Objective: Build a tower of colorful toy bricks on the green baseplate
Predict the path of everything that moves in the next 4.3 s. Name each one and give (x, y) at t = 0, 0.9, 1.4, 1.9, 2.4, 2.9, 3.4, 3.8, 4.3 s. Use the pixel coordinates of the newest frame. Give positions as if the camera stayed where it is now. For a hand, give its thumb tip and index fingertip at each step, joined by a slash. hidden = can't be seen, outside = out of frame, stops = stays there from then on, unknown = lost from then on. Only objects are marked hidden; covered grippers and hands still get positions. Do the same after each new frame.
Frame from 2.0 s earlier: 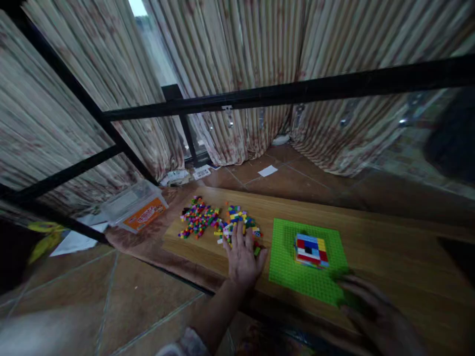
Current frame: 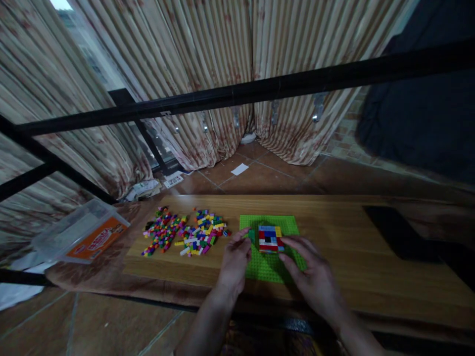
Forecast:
dark green brick: (252, 235) (263, 228) (263, 231) (263, 230) (265, 231) (263, 232) (262, 231) stops
left hand: (254, 237)/(249, 229) (253, 232)/(254, 227) (258, 245)/(262, 232) (260, 247)/(265, 233) (270, 259)/(263, 233) (265, 255)/(265, 239) (252, 239)/(254, 230) (258, 230)/(263, 227) (255, 223)/(262, 226)
right hand: (283, 255)/(280, 241) (266, 232)/(261, 225) (265, 235)/(262, 228) (264, 235)/(261, 229) (266, 236)/(261, 230) (265, 237)/(262, 231) (271, 238)/(267, 223) (270, 230)/(264, 224) (266, 227)/(262, 227)

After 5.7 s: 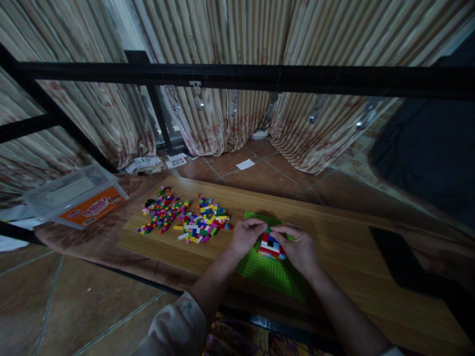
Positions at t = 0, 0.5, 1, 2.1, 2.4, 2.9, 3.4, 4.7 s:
dark green brick: hidden hidden hidden hidden hidden hidden (283, 266) (276, 232)
left hand: (268, 226)/(268, 228) (267, 226)/(268, 225) (224, 227)/(226, 224) (213, 216)/(222, 212) (216, 216)/(221, 214) (224, 222)/(222, 220) (282, 268)/(278, 272) (258, 235)/(264, 227)
right hand: (272, 232)/(270, 231) (271, 232)/(267, 232) (303, 251)/(298, 245) (288, 283)/(291, 261) (287, 282)/(290, 263) (293, 278)/(294, 260) (284, 279)/(283, 257) (279, 237)/(273, 226)

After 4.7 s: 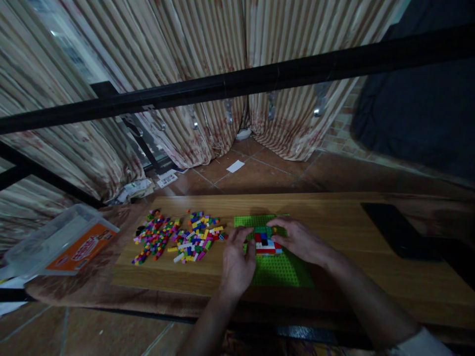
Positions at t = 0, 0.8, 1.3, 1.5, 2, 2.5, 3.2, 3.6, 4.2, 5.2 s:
yellow brick: hidden hidden hidden hidden (215, 232) (227, 243) (250, 266) (256, 236) stops
left hand: (251, 241)/(255, 231) (260, 251)/(268, 232) (260, 250)/(268, 233) (246, 258)/(253, 232) (205, 268)/(212, 268) (205, 267)/(209, 267) (203, 265)/(207, 263) (203, 264)/(207, 262) (204, 263)/(208, 263) (262, 253)/(256, 233)
right hand: (273, 237)/(265, 227) (273, 236)/(263, 230) (272, 237)/(263, 228) (283, 237)/(279, 217) (252, 304)/(244, 301) (220, 231)/(214, 231) (257, 269)/(249, 266) (263, 234)/(258, 238) (268, 232)/(267, 226) (262, 226)/(260, 222)

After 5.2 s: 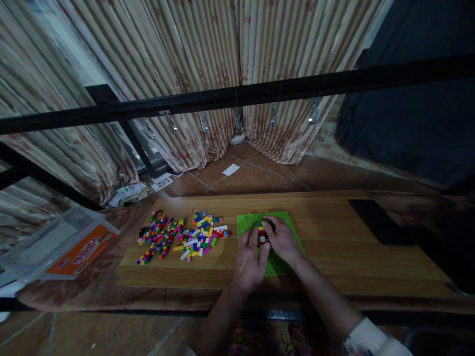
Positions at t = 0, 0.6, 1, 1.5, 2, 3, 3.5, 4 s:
yellow brick: (179, 248) (179, 248) (179, 248) (179, 248) (179, 248) (245, 239) (263, 231) (264, 231)
left hand: (266, 245)/(259, 228) (268, 245)/(259, 230) (268, 246)/(260, 229) (265, 251)/(259, 235) (182, 264)/(184, 258) (239, 244)/(246, 239) (257, 234)/(261, 231) (258, 233)/(259, 230)
right hand: (264, 221)/(262, 218) (264, 223)/(262, 218) (264, 223)/(261, 219) (273, 219)/(269, 217) (318, 247)/(309, 246) (308, 251)/(301, 247) stops

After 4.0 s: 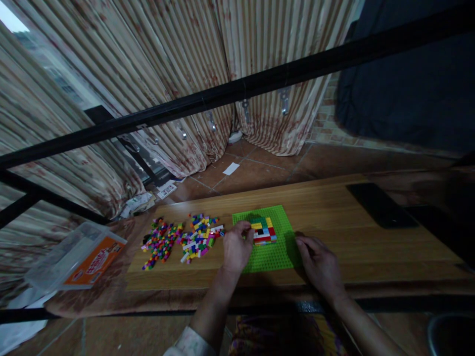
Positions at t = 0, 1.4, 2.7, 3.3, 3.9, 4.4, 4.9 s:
lime green brick: hidden hidden (210, 247) (216, 246) (222, 246) (269, 249) (287, 225)
left hand: (251, 230)/(252, 227) (256, 221)/(254, 219) (218, 262)/(222, 260) stops
right hand: (299, 243)/(295, 241) (298, 244)/(295, 242) (287, 258)/(286, 249) (209, 244)/(208, 244) (222, 250)/(214, 246) (267, 257)/(268, 244) (285, 231)/(288, 221)

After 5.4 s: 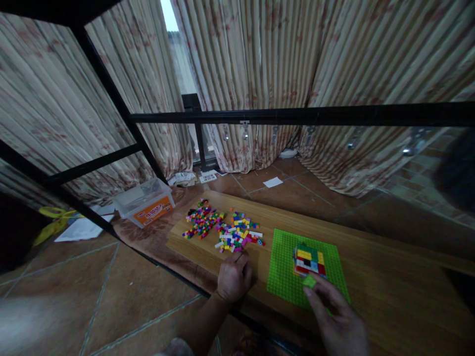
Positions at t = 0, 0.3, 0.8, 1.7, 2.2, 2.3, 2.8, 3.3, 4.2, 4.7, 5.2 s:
lime green brick: (309, 282) (254, 260) (252, 246) stops
long white brick: (256, 234) (256, 234) (255, 233) (318, 255) stops
left hand: (248, 264)/(253, 264) (221, 244)/(223, 238) (220, 238)/(220, 237) (257, 248)/(258, 243) (319, 241)/(321, 247) (324, 245)/(323, 253) (320, 245)/(325, 253) (319, 247)/(323, 251) (304, 237)/(304, 232) (240, 257)/(242, 256) (216, 245)/(217, 241)
right hand: (309, 290)/(310, 275) (256, 265)/(251, 256) (264, 236)/(257, 230) (322, 266)/(317, 260) (323, 261)/(319, 255) (323, 262)/(320, 257) (320, 262)/(317, 256) (325, 261)/(322, 257) (349, 278)/(339, 277) (286, 286)/(279, 280) (253, 258)/(248, 257)

